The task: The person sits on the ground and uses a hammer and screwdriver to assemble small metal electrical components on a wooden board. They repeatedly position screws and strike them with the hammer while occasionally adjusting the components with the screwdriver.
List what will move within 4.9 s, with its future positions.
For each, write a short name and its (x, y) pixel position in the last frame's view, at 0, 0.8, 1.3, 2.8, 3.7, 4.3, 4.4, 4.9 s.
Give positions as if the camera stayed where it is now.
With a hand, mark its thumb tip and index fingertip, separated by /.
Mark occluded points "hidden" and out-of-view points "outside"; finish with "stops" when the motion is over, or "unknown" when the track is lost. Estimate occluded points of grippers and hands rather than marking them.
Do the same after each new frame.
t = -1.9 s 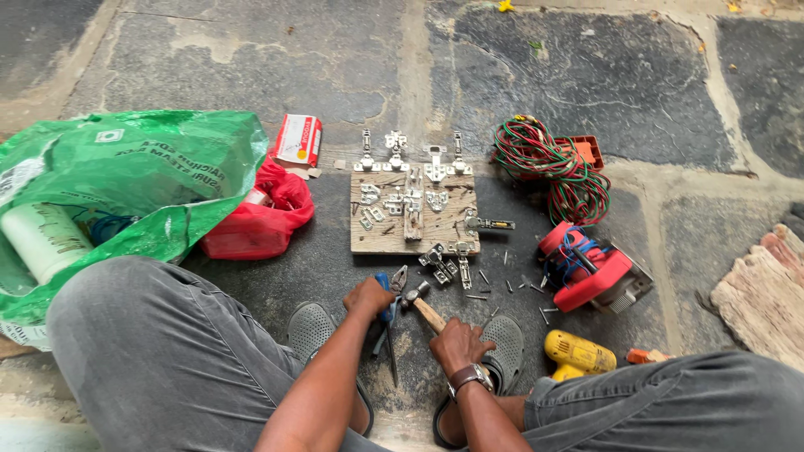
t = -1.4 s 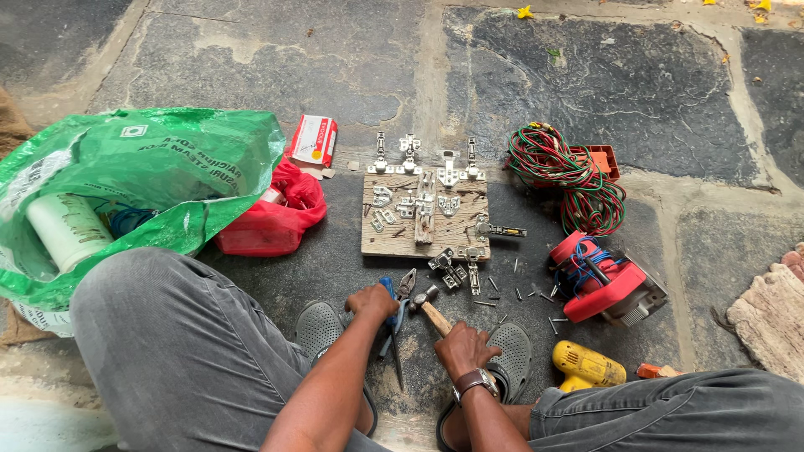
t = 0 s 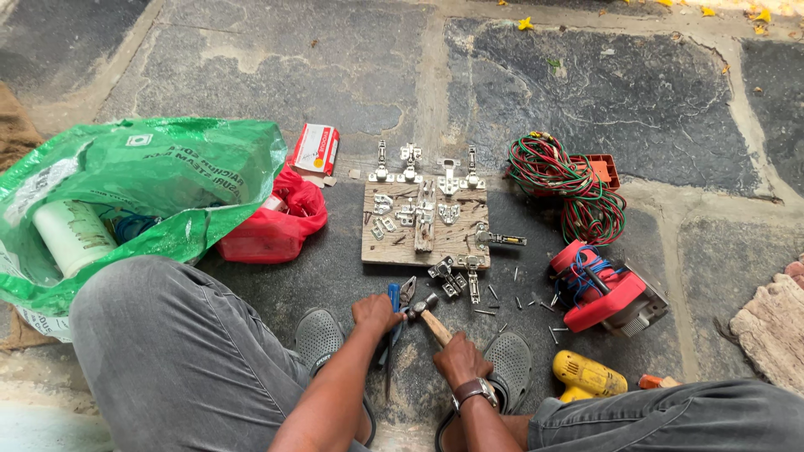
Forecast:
wooden-handled hammer: (436, 326) (436, 329) (433, 319) (536, 290) (508, 280) (525, 288) (525, 285) (444, 216)
blue-handled screwdriver: (391, 333) (387, 223) (389, 229) (451, 242) (381, 225) (368, 227) (372, 227) (392, 218)
left hand: (404, 318)/(383, 309) (400, 220)/(388, 214) (402, 235)/(398, 225) (441, 240)/(456, 239) (387, 224)/(381, 219) (375, 216)/(357, 224) (383, 218)/(363, 225) (405, 214)/(393, 220)
right hand: (446, 355)/(456, 342) (442, 354)/(450, 345) (428, 314)/(434, 344) (489, 283)/(483, 293) (478, 279)/(482, 289) (496, 282)/(501, 292) (496, 281)/(500, 291) (430, 269)/(441, 266)

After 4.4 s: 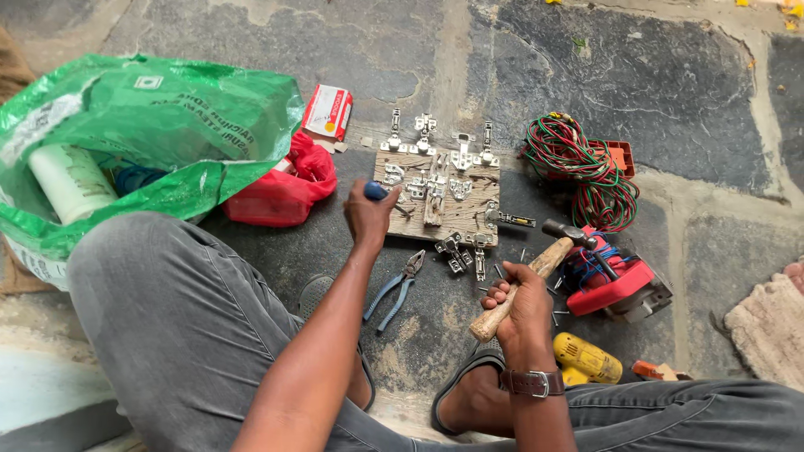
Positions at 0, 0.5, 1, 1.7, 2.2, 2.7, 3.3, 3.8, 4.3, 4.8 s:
wooden-handled hammer: (538, 270) (471, 191) (442, 181) (416, 228) (441, 231) (501, 217) (604, 334) (548, 293) (557, 300) (522, 299)
blue-handled screwdriver: (386, 198) (407, 192) (407, 191) (410, 200) (413, 207) (373, 202) (453, 238) (456, 233) stops
left hand: (399, 190)/(377, 196) (421, 188)/(407, 193) (420, 189)/(411, 190) (416, 198)/(413, 201) (427, 210)/(423, 202) (386, 197)/(383, 195) (462, 245)/(470, 245) (461, 237)/(460, 239) (460, 243)/(471, 241) (462, 240)/(470, 240)
right hand: (508, 264)/(511, 274) (451, 244)/(462, 242) (444, 227)/(457, 224) (432, 259)/(438, 244) (444, 266)/(448, 265) (482, 247)/(482, 252) (530, 304)/(541, 300) (498, 288)/(495, 289) (510, 281)/(508, 285) (484, 291)/(484, 292)

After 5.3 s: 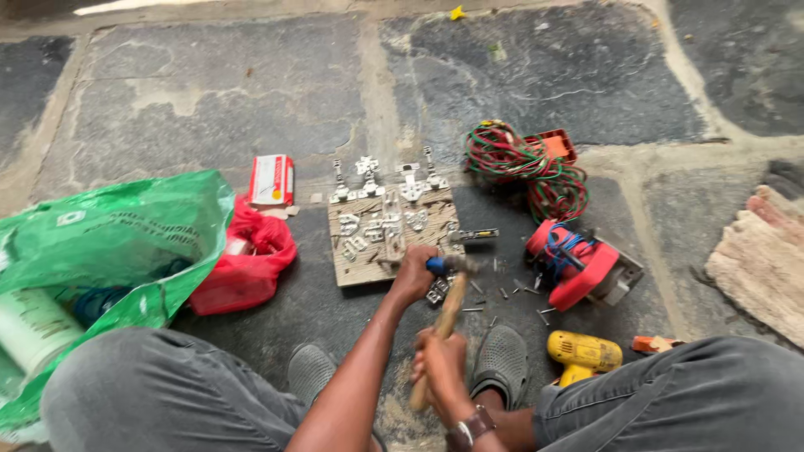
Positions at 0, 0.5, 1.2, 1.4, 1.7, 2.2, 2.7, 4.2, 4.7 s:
wooden-handled hammer: (447, 316) (458, 311) (458, 313) (457, 311) (453, 311) (450, 313) (445, 313) (444, 197) (486, 130)
blue-handled screwdriver: (423, 264) (334, 255) (364, 248) (362, 245) (360, 243) (359, 243) (379, 222) (376, 224) (372, 217)
left hand: (428, 272)/(436, 271) (344, 241)/(331, 238) (379, 245)/(361, 237) (376, 243)/(356, 235) (375, 243)/(351, 235) (372, 241)/(349, 233) (393, 229)/(378, 217) (388, 234)/(375, 211) (384, 228)/(372, 217)
right hand: (422, 338)/(422, 337) (428, 329)/(436, 333) (429, 331)/(439, 333) (428, 331)/(436, 332) (424, 331)/(433, 333) (423, 332)/(430, 333) (419, 336)/(426, 338) (409, 216)/(430, 207) (420, 187)/(450, 171)

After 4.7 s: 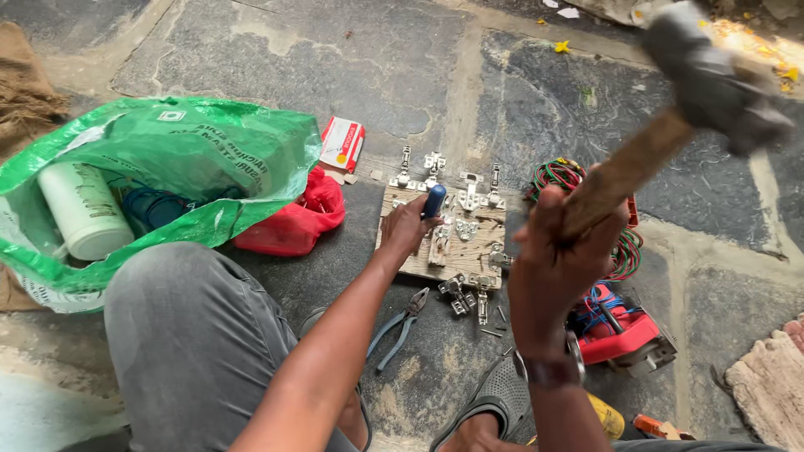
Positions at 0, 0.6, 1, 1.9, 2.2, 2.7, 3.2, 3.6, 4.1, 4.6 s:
wooden-handled hammer: (628, 169) (502, 199) (545, 267) (564, 294) (550, 293) (558, 294) (566, 292) stops
blue-handled screwdriver: (432, 207) (438, 206) (416, 220) (400, 212) (412, 221) (403, 218) (409, 229) (410, 213) (397, 214) (395, 212)
left hand: (441, 221)/(431, 207) (444, 220)/(436, 202) (431, 227)/(424, 215) (420, 204)/(416, 214) (427, 223)/(414, 226) (413, 220)/(401, 219) (431, 225)/(420, 233) (429, 223)/(415, 221) (416, 214)/(402, 214) (418, 217)/(400, 214)
right hand: (540, 200)/(569, 194) (486, 228)/(513, 206) (526, 297)/(525, 299) (541, 314)/(539, 309) (530, 315)/(529, 308) (535, 316)/(533, 308) (542, 314)/(540, 310) stops

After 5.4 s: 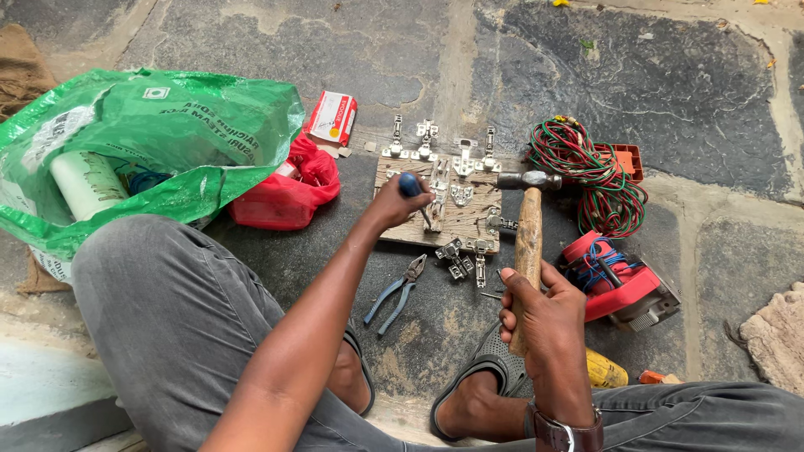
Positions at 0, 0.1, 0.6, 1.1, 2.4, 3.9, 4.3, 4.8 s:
wooden-handled hammer: (528, 247) (528, 248) (529, 248) (496, 218) (473, 237) (514, 230) (526, 236) (530, 226)
blue-handled screwdriver: (416, 197) (425, 200) (423, 198) (431, 199) (433, 201) (442, 197) (450, 201) (447, 203)
left hand: (434, 199)/(427, 199) (440, 209)/(439, 202) (436, 211)/(435, 201) (442, 209)/(451, 199) (441, 217)/(454, 205) (452, 207)/(460, 200) (458, 212)/(463, 205) (455, 214)/(461, 206)
right hand: (504, 271)/(507, 262) (505, 272)/(507, 265) (506, 270)/(508, 262) (484, 262)/(509, 223) (480, 279)/(489, 236) (494, 259)/(508, 249) (495, 265)/(509, 264) (494, 269)/(513, 261)

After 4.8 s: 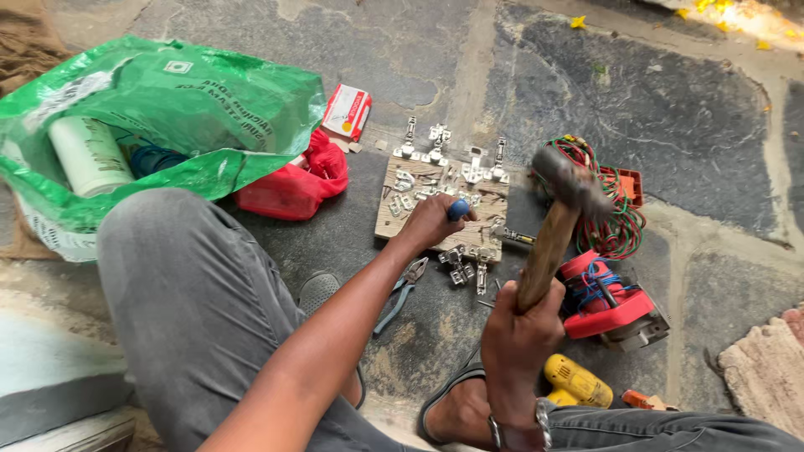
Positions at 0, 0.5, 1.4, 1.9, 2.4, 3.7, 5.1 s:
wooden-handled hammer: (550, 245) (546, 246) (538, 247) (545, 248) (510, 237) (546, 255) (526, 243)
blue-handled screwdriver: (456, 211) (390, 193) (439, 199) (451, 205) (453, 206) (410, 177) (457, 209)
left hand: (463, 223)/(470, 216) (405, 182)/(404, 176) (449, 206)/(459, 200) (460, 214)/(469, 211) (459, 220)/(466, 214) (424, 178)/(427, 169) (463, 222)/(461, 217)
right hand: (512, 284)/(529, 277) (518, 291)/(520, 286) (511, 291)/(513, 282) (517, 280)/(535, 273) (499, 285)/(515, 274) (512, 296)/(516, 285) (495, 292)/(511, 289)

